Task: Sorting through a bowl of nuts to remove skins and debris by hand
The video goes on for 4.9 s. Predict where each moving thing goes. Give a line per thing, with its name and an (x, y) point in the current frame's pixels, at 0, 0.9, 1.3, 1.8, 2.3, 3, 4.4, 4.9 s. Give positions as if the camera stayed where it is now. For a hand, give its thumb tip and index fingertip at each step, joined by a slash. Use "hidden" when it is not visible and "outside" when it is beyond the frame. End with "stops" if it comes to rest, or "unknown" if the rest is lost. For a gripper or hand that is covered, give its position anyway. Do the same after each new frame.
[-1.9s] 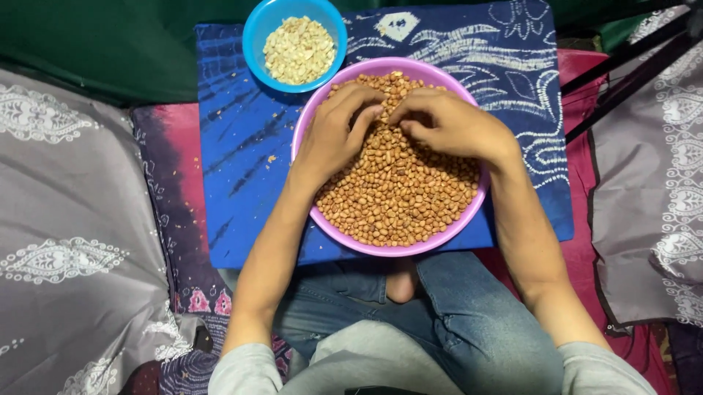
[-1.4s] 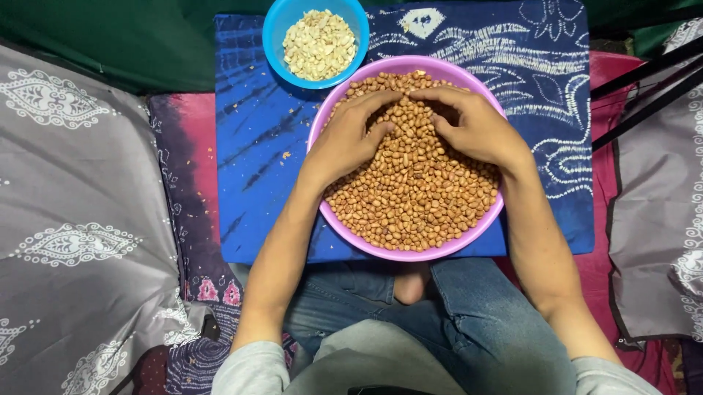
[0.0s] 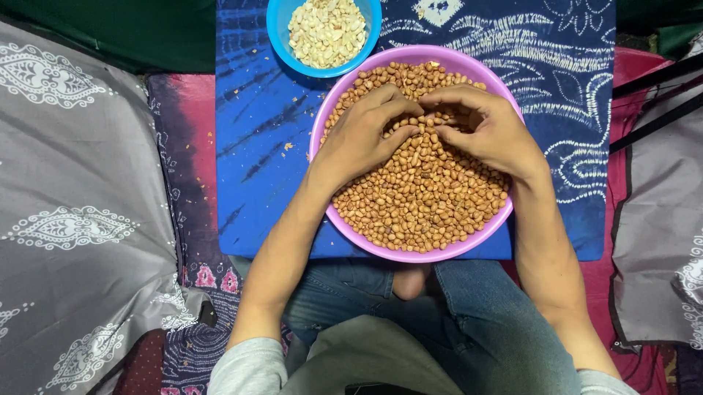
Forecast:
left hand: (407, 131)/(417, 116) (412, 130)/(417, 105) (425, 125)/(433, 96) (423, 129)/(430, 123) (423, 131)/(427, 124) (420, 121)/(425, 113) (421, 126)/(418, 117) (423, 129)/(423, 116)
right hand: (438, 134)/(425, 100) (430, 121)/(430, 116) (441, 123)/(446, 100) (432, 132)/(440, 118) (427, 138)/(432, 118) (428, 123)/(433, 116) (423, 128)/(428, 121) (424, 127)/(431, 124)

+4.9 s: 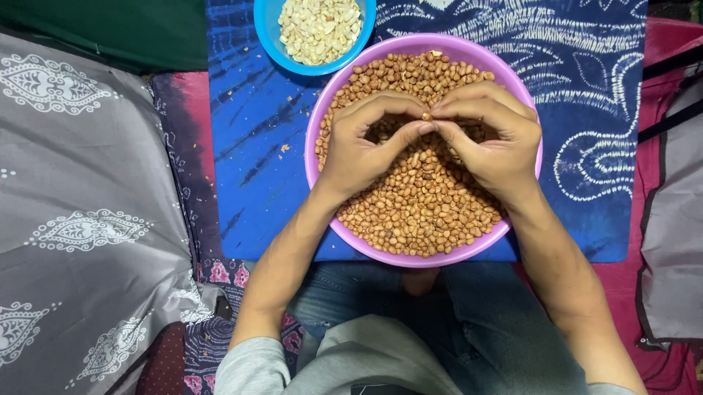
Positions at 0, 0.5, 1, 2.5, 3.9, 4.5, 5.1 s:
right hand: (430, 119)/(438, 117) (436, 119)/(439, 111) (433, 120)/(443, 89) (435, 118)/(438, 115) (436, 118)/(442, 121) (435, 117)/(434, 113) (432, 116)/(438, 112)

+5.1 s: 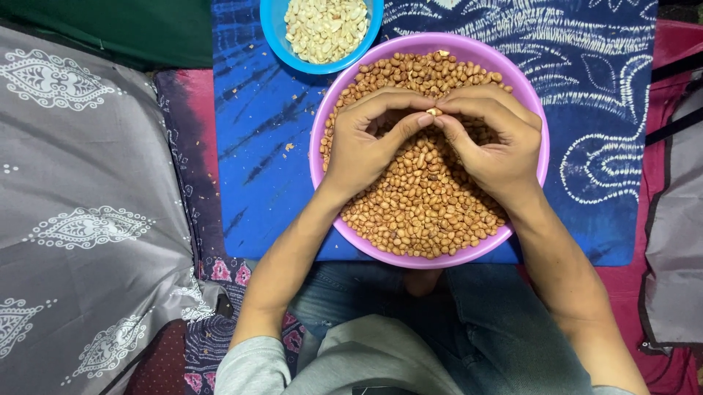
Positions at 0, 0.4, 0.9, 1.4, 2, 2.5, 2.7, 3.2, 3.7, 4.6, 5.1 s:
left hand: (431, 118)/(431, 102) (425, 119)/(436, 111) (415, 114)/(431, 109) (423, 116)/(436, 106) (413, 114)/(428, 105) (427, 117)/(438, 111) (433, 116)/(439, 111) (433, 114)/(437, 105) (433, 120)/(435, 111) (430, 116)/(435, 106) (425, 108)/(435, 101)
right hand: (438, 113)/(443, 109) (438, 112)/(443, 108) (438, 117)/(441, 113) (445, 115)/(447, 112) (451, 118)/(452, 109) (437, 121)/(446, 110) (438, 115)/(440, 113) (443, 107)/(441, 110) (439, 113)/(439, 113) (439, 113)/(441, 107) (435, 117)/(441, 103)

